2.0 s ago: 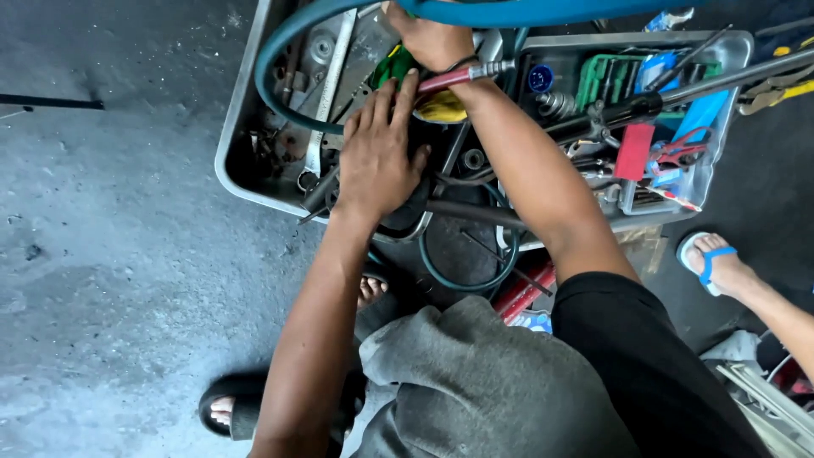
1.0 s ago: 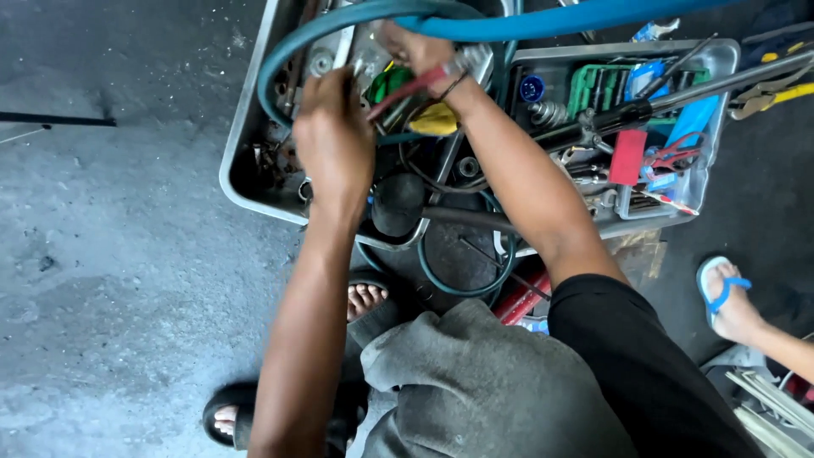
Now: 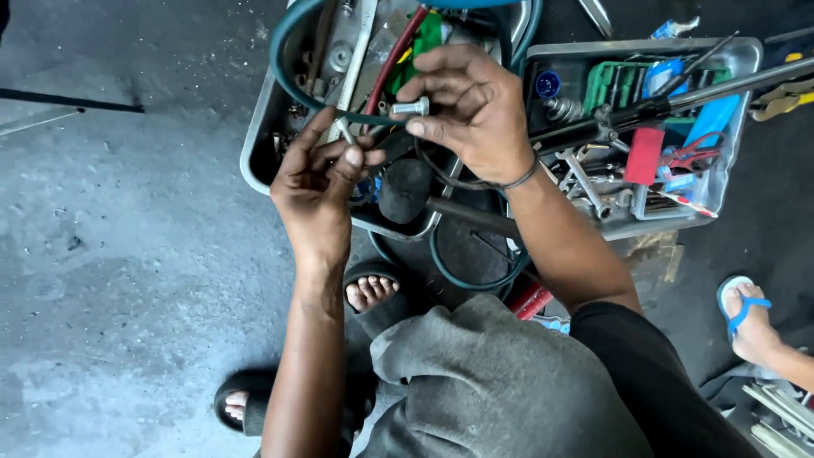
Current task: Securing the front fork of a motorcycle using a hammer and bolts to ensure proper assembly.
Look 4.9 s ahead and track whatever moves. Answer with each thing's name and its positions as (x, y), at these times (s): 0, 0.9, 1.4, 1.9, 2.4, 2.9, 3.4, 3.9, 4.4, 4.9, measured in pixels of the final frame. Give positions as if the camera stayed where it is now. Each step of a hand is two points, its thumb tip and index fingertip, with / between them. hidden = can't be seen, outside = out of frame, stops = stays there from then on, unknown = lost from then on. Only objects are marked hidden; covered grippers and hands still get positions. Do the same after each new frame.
silver hex bolt: (411, 108) (383, 161) (381, 164) (380, 171) (377, 173) (378, 174) (377, 177) (376, 194) (375, 196) hidden
thinner silver bolt: (345, 131) (339, 160) (334, 167) (331, 171) (328, 179) (331, 181) (331, 181) (350, 184) (352, 187) (330, 185)
left hand: (358, 151)/(333, 113) (338, 165)/(328, 151) (339, 170)/(307, 160) (337, 176)/(303, 166) (334, 184)/(302, 173) (337, 185)/(306, 175) (336, 186)/(305, 175) (362, 188)/(338, 174) (364, 194)/(342, 177) (340, 195)/(297, 158)
right hand: (405, 126)/(419, 66) (379, 184)/(388, 127) (381, 178)/(386, 115) (371, 189)/(382, 137) (373, 181)/(384, 131) (377, 178)/(386, 132) (377, 189)/(388, 145) (364, 208)/(378, 167) (363, 206)/(375, 173) (390, 162)/(365, 155)

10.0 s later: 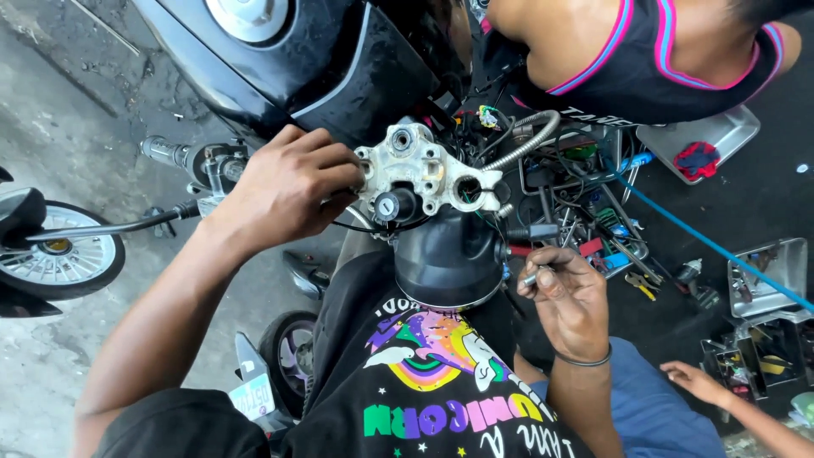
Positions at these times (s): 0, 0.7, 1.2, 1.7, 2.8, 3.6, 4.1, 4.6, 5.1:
silver hex bolt: (530, 280) (531, 289) (534, 297) (529, 325) hidden hidden hidden hidden hidden
right hand: (542, 274)/(536, 261) (543, 285)/(538, 270) (546, 294)/(541, 279) (543, 324)/(539, 307) (480, 336)/(481, 332) (475, 335)/(478, 329) (476, 325)/(477, 321) (469, 321)/(471, 315) (425, 313)/(426, 309)

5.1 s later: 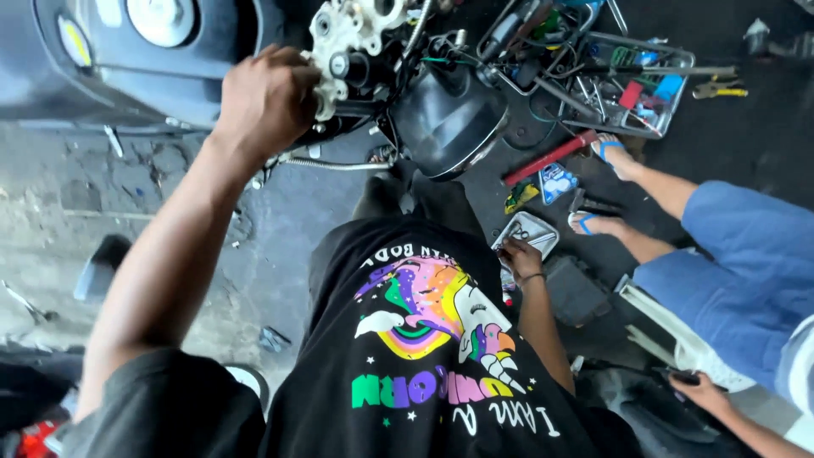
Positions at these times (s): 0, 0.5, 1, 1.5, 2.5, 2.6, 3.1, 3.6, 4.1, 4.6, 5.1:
silver hex bolt: hidden hidden hidden hidden hidden hidden hidden (507, 200) (428, 149) (312, 76) (321, 80)
left hand: (309, 85)/(320, 81) (310, 90)/(320, 75) (310, 92)/(316, 69) (313, 90)/(314, 74) (312, 79)/(308, 69) (306, 79)/(313, 65) (317, 80)/(319, 69) (320, 83)/(311, 70) (272, 61)/(288, 76) (287, 93)/(307, 89) (277, 92)/(309, 90)
right hand: (502, 240)/(502, 237) (504, 247)/(503, 245) (505, 248)/(505, 244) (503, 252)/(503, 249) (500, 255)/(500, 255) (500, 256)/(499, 255) (502, 251)/(502, 248) (512, 192)/(504, 182) (331, 127)/(324, 101) (320, 82)/(313, 61) (332, 85)/(326, 74)

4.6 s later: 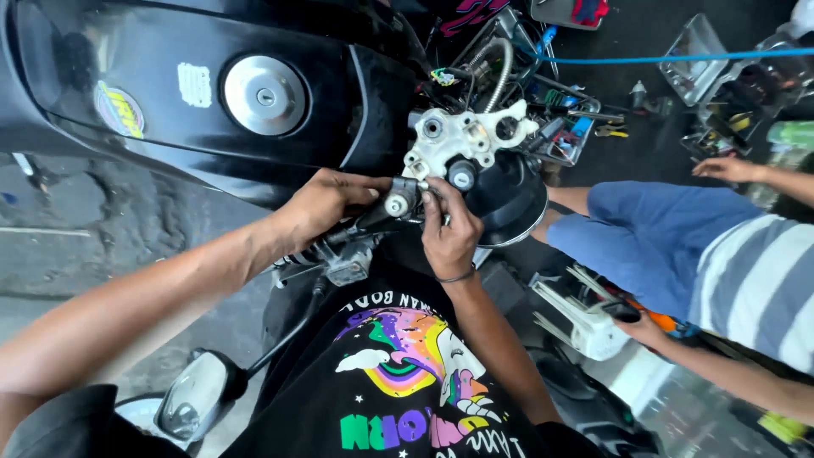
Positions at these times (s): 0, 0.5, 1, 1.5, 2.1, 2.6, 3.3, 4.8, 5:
silver hex bolt: (424, 186) (421, 183) (430, 187) (425, 186) (426, 187) (426, 185) (455, 245) stops
left hand: (385, 192)/(396, 182) (373, 189)/(397, 183) (373, 190)/(396, 183) (374, 189)/(398, 183) (373, 189)/(395, 182) (372, 189)/(395, 180) (429, 191)/(424, 176) (413, 180)/(409, 171) (413, 177)/(408, 171)
right hand: (430, 191)/(428, 174) (435, 191)/(430, 180) (437, 195)/(435, 179) (435, 189)/(429, 177) (435, 190)/(429, 178) (432, 190)/(428, 178) (486, 224)/(460, 207) (452, 249)/(446, 224) (452, 250)/(447, 225)

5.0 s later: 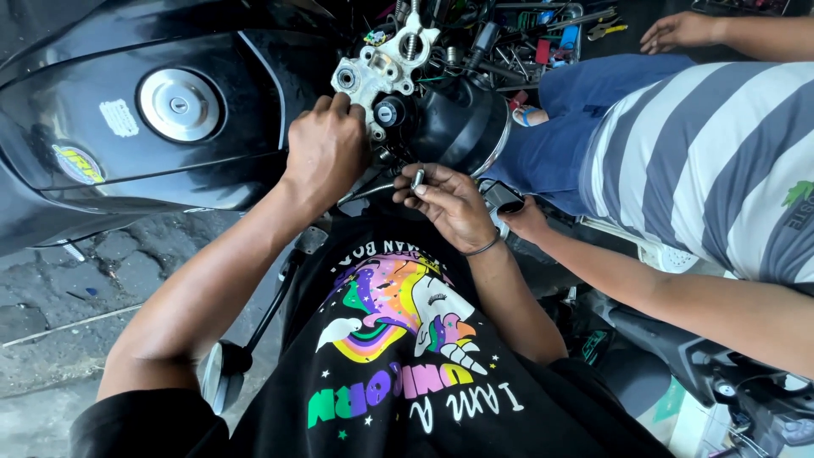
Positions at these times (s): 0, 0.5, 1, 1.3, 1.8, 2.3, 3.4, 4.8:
silver hex bolt: (418, 179) (418, 178) (418, 179) (419, 177) (412, 184) (393, 183) hidden hidden
left hand: (358, 137)/(350, 133) (359, 133)/(351, 134) (356, 138)/(349, 139) (359, 142)/(349, 138) (361, 146)/(352, 134) (362, 208)/(381, 159) (297, 176)/(302, 170) (316, 181)/(333, 173)
right hand: (417, 191)/(405, 169) (417, 191)/(404, 170) (426, 184)/(402, 171) (428, 179)/(400, 167) (423, 186)/(390, 174) (398, 193)/(383, 174) (359, 137)/(360, 130) (349, 127)/(348, 118)

